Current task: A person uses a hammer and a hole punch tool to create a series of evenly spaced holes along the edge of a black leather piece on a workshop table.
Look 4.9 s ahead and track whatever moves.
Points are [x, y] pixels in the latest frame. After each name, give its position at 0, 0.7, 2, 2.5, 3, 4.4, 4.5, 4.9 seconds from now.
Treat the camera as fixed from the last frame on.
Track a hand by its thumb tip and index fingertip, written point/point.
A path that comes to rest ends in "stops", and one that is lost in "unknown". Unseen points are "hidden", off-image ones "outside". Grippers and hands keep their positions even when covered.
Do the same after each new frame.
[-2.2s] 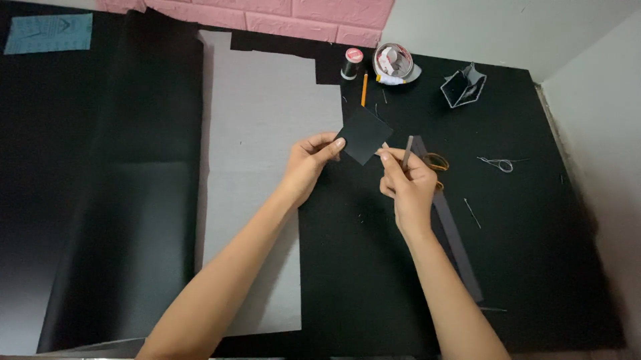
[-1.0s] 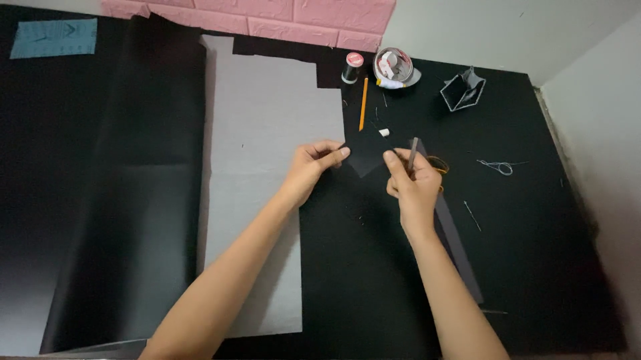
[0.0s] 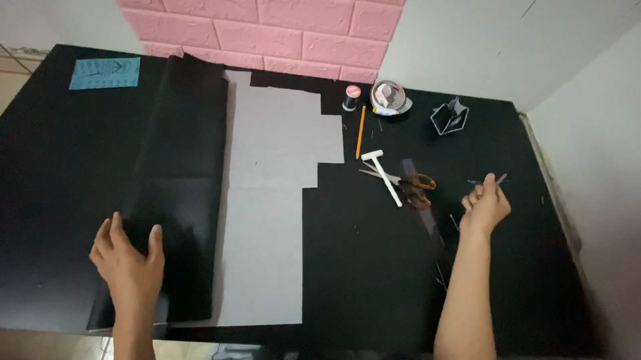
metal pronged hole punch: [496, 184] [492, 188] [405, 142] [436, 138] [389, 203] [347, 201] [372, 181] [408, 177]
large folded black leather sheet with grey backing: [214, 190] [221, 190] [167, 199] stops
rectangular black leather piece with grey backing: [399, 148] [399, 148] [397, 144] [392, 129] [335, 186] [314, 194] [320, 204] [320, 200]
left hand: [157, 233]/[117, 216] [144, 214]/[135, 218] [82, 224]/[41, 202] [164, 239]/[164, 218] [323, 205]/[326, 203] [291, 198]/[303, 185] [323, 225]/[328, 209] [332, 222]/[330, 204]
right hand: [489, 176]/[485, 187] [483, 180]/[482, 191] [386, 143]/[404, 143] [414, 131]/[424, 147] [343, 197]/[365, 229] [327, 205]/[331, 205] [362, 181]/[358, 196] [416, 156]/[389, 175]

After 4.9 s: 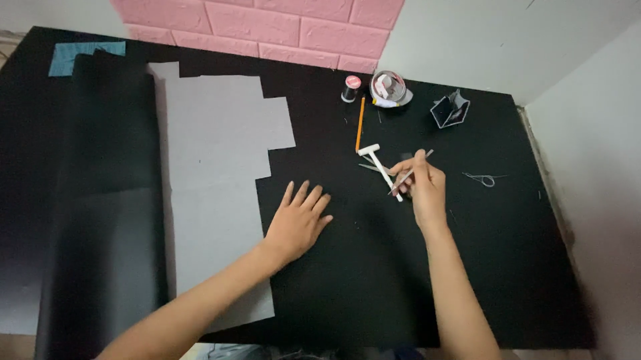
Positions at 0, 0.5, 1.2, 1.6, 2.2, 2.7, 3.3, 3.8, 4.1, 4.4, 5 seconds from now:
metal pronged hole punch: [411, 172] [387, 148] [362, 161] [349, 172] [363, 165] [340, 164] [336, 167] stops
rectangular black leather piece with grey backing: [319, 195] [316, 172] [307, 168] [309, 172] stops
left hand: [331, 218]/[329, 198] [322, 180]/[325, 157] [304, 174]/[311, 156] [317, 183]/[315, 166] [318, 180]/[319, 167] [329, 169]/[335, 156] [325, 179]/[331, 165] [328, 176]/[329, 163] [326, 177]/[330, 164] [325, 177]/[330, 163] [327, 164]/[338, 155]
right hand: [420, 151]/[391, 170] [381, 142]/[375, 144] [361, 152]/[353, 162] [351, 162]/[341, 171] [361, 157]/[351, 169] [336, 158]/[333, 171] [331, 168]/[329, 173] [329, 168]/[331, 173] [327, 169]/[330, 176] [324, 168]/[330, 177] [330, 169]/[332, 178]

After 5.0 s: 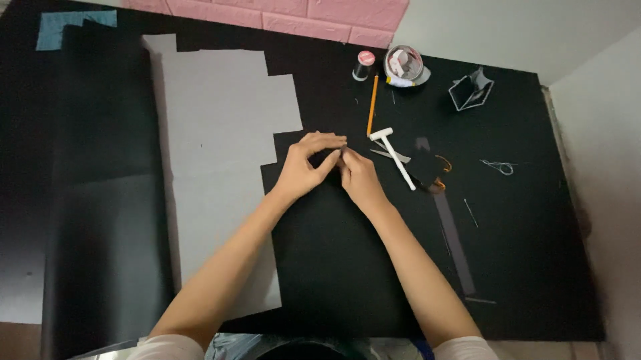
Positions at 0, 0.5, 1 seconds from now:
right hand: [338, 157]/[341, 167] [342, 155]/[333, 155] [342, 156]/[332, 151]

